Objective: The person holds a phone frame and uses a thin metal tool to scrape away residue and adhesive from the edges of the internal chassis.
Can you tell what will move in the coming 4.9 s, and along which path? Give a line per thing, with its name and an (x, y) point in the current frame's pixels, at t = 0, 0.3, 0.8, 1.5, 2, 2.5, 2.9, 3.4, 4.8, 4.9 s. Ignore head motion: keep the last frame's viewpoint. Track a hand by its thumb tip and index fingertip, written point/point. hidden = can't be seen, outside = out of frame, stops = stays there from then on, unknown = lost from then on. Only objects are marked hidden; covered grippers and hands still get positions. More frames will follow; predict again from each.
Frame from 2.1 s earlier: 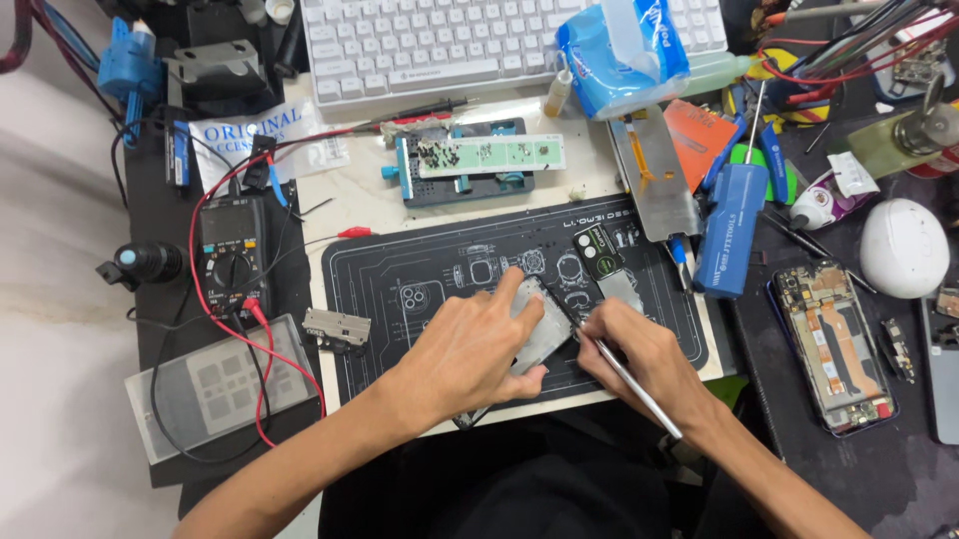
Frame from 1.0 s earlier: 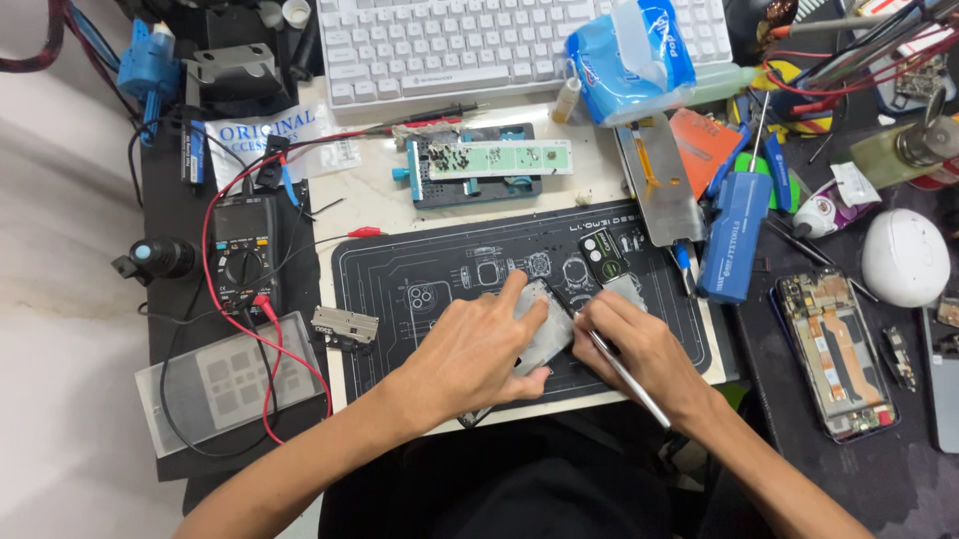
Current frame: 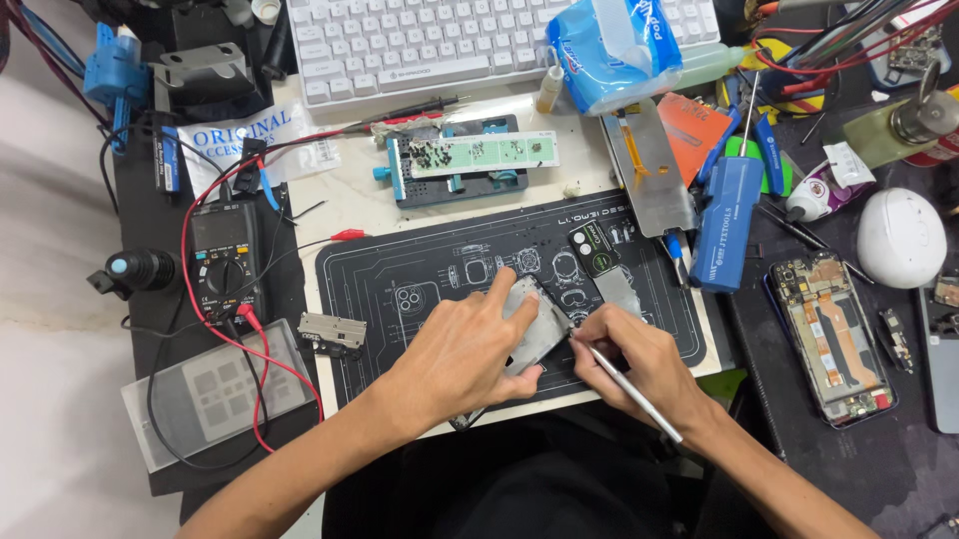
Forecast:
thin silver scraping tool: (628, 386) (627, 385) (622, 381) (613, 371) (607, 364) (606, 362) (613, 366) (607, 358) stops
right hand: (574, 352)/(585, 338) (575, 348)/(586, 336) (566, 341)/(579, 326) (563, 337)/(578, 325) (557, 334)/(575, 322) (557, 334)/(573, 322) (556, 332)/(572, 317) (557, 333)/(575, 318) (560, 321)/(568, 308) (566, 322)/(572, 306)

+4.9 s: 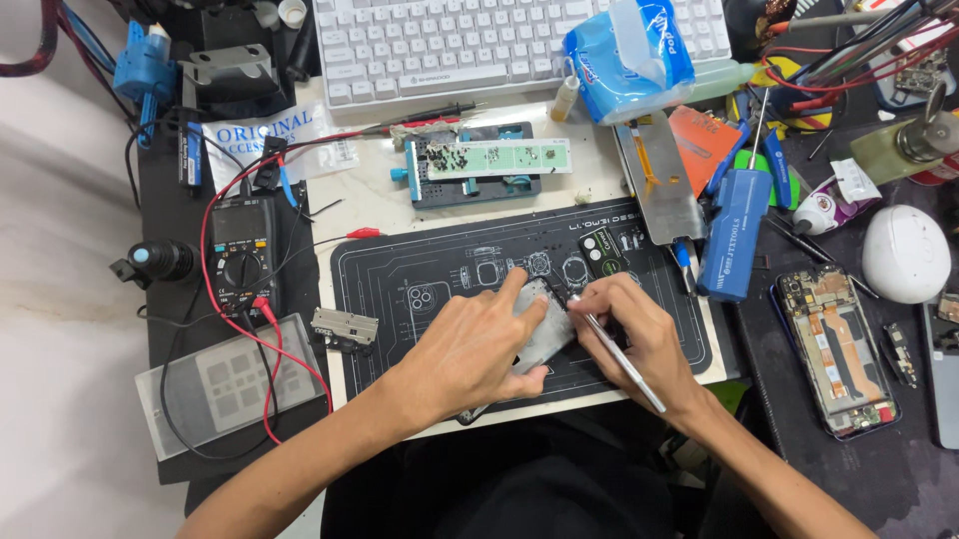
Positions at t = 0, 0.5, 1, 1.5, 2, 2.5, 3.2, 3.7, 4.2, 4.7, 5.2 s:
phone frame with grey metal plate: (539, 335) (539, 335) (538, 335) (521, 329) (551, 344) (580, 342) (571, 349) (555, 340) (545, 328) stops
thin silver scraping tool: (620, 359) (607, 371) (601, 374) (629, 344) (630, 334) (628, 348) (645, 332) (656, 329) (635, 357) (625, 368) (616, 376)
left hand: (537, 376)/(532, 308) (537, 373)/(530, 303) (536, 375)/(529, 305) (512, 378)/(531, 304) (526, 386)/(554, 312) (547, 374)/(574, 309) (568, 395)/(585, 317) (554, 379)/(570, 303) (549, 370)/(546, 299) (549, 371)/(543, 307) (545, 370)/(538, 307)
right hand: (576, 324)/(582, 309) (563, 334)/(576, 317) (559, 337)/(573, 321) (579, 324)/(580, 308) (574, 310)/(578, 281) (600, 310)/(605, 286) (602, 295)/(610, 283) (607, 277)/(628, 289) (583, 320)/(598, 307) (581, 333)/(595, 315) (575, 341)/(586, 325)

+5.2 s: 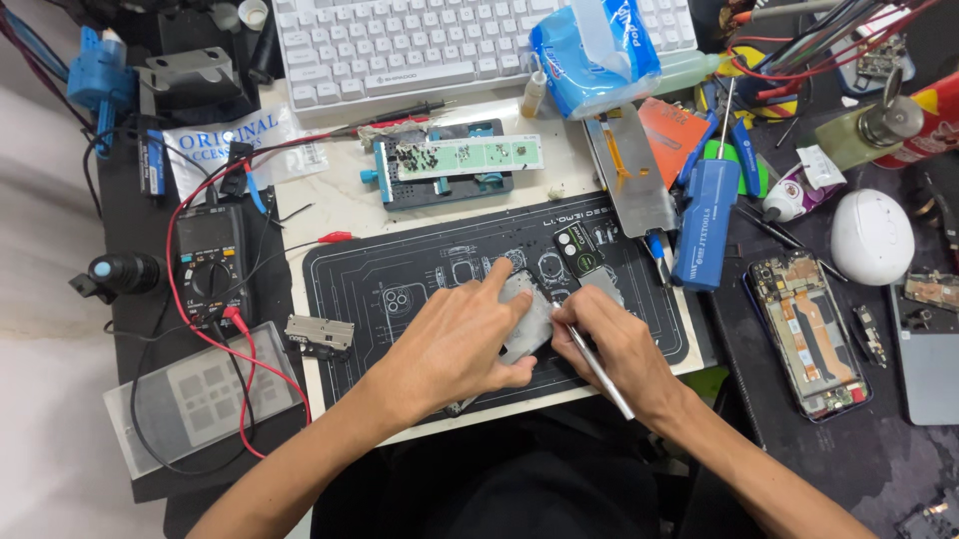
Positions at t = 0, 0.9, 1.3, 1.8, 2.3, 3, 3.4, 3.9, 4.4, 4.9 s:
phone frame with grey metal plate: (523, 326) (522, 324) (522, 325) (522, 325) (522, 325) (495, 315) (523, 328) (525, 329) (525, 327) (501, 317)
thin silver scraping tool: (595, 367) (600, 363) (601, 365) (592, 362) (587, 360) (609, 336) (599, 362) (590, 357) (585, 360) (605, 341)
left hand: (524, 364)/(516, 302) (521, 364)/(517, 298) (518, 365)/(514, 299) (524, 366)/(518, 296) (520, 367)/(516, 297) (484, 360)/(512, 291) (523, 362)/(516, 302) (524, 362)/(517, 297) (527, 361)/(515, 298) (494, 363)/(509, 291)
right hand: (554, 334)/(564, 317) (557, 328)/(564, 308) (561, 331)/(568, 311) (552, 327)/(562, 310) (549, 324)/(560, 309) (556, 311)/(564, 296) (551, 326)/(564, 312) (550, 327)/(556, 310) (549, 326)/(554, 308) (559, 314)/(558, 300)

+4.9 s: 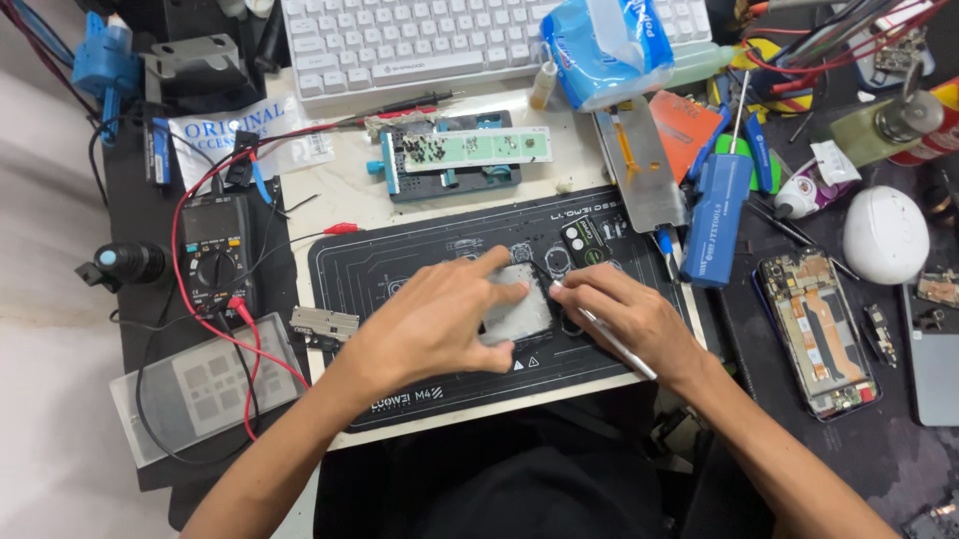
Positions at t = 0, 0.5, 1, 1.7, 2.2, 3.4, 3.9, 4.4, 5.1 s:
phone frame with grey metal plate: (506, 313) (526, 325) (526, 326) (525, 322) (525, 320) (512, 316) stops
thin silver scraping tool: (610, 337) (600, 363) (598, 353) (598, 358) (596, 345) stops
left hand: (500, 358)/(514, 287) (526, 362)/(519, 299) (525, 359)/(518, 297) (521, 361)/(518, 298) (523, 357)/(518, 293) (506, 360)/(520, 286) stops

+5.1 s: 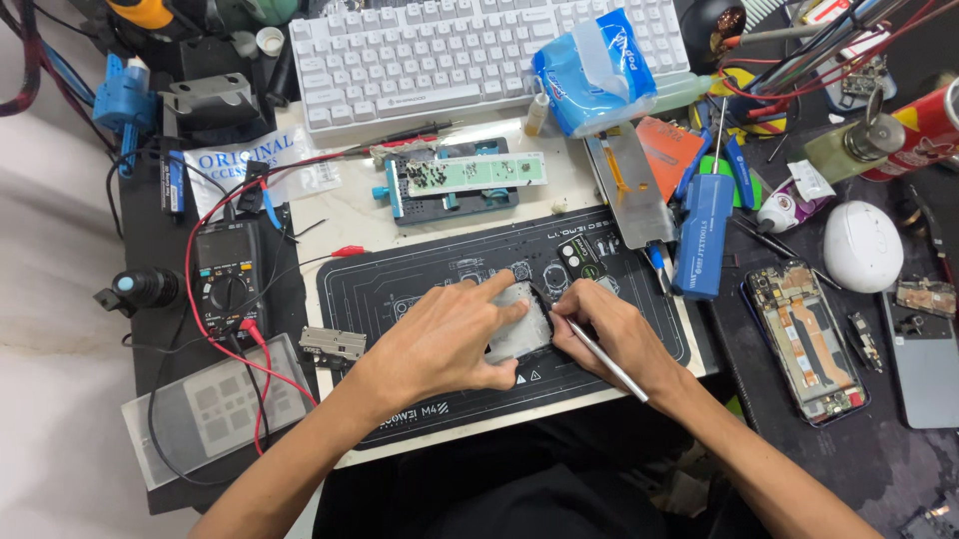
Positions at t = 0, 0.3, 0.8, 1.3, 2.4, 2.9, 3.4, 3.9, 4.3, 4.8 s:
phone frame with grey metal plate: (508, 331) (508, 331) (511, 334) (510, 330) (510, 330) (523, 339) (538, 339) (535, 339) (511, 335) (538, 336)
thin silver scraping tool: (602, 356) (600, 355) (603, 356) (603, 355) (619, 360) (621, 353) (599, 375) (604, 374) (624, 352) (607, 370)
left hand: (504, 374)/(517, 304) (505, 377)/(521, 303) (508, 380)/(524, 310) (502, 373)/(520, 307) (504, 370)/(521, 305) (505, 377)/(513, 314) (523, 371)/(511, 316) (522, 376)/(511, 316) (495, 372)/(510, 313) (533, 378)/(515, 317)
right hand: (551, 324)/(563, 309) (552, 325)/(563, 310) (555, 329)/(568, 313) (555, 324)/(566, 309) (565, 328)/(576, 314) (570, 321)/(578, 304) (556, 341)/(565, 324) (560, 346)/(569, 328) (572, 338)/(568, 316) (559, 341)/(569, 321)

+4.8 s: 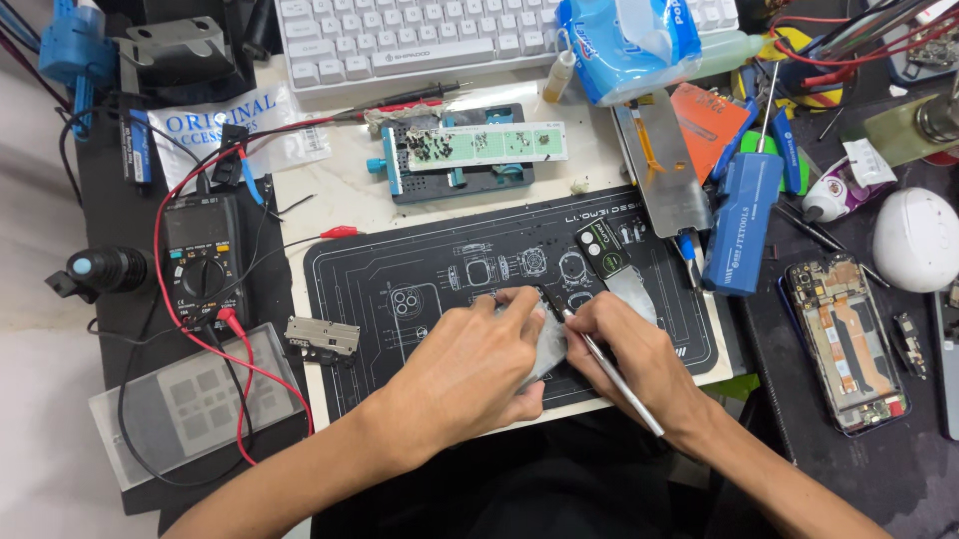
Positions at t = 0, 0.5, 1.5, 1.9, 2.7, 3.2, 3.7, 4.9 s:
phone frame with grey metal plate: (545, 344) (531, 345) (492, 310) (493, 304) (498, 306) (459, 313) (461, 325) (439, 317)
thin silver scraping tool: (617, 379) (640, 337) (601, 332) (586, 320) (586, 320) (586, 320) (584, 309) (620, 383)
blue tissue pack: (629, 42) (629, 42) (629, 42) (629, 42) (637, 97) (683, 60) (695, 63) (695, 63)
left hand: (538, 390)/(520, 321) (517, 390)/(523, 313) (491, 358)/(520, 303) (488, 353)/(515, 298) (496, 353)/(519, 301) (434, 365)/(439, 254) (441, 387)/(424, 278) (452, 324)/(426, 273)
right hand: (567, 348)/(580, 328) (591, 304)/(591, 292) (614, 327)/(580, 281) (632, 227)/(653, 224) (664, 86)/(672, 58) outside (584, 369)/(598, 327) (578, 354)/(577, 325)

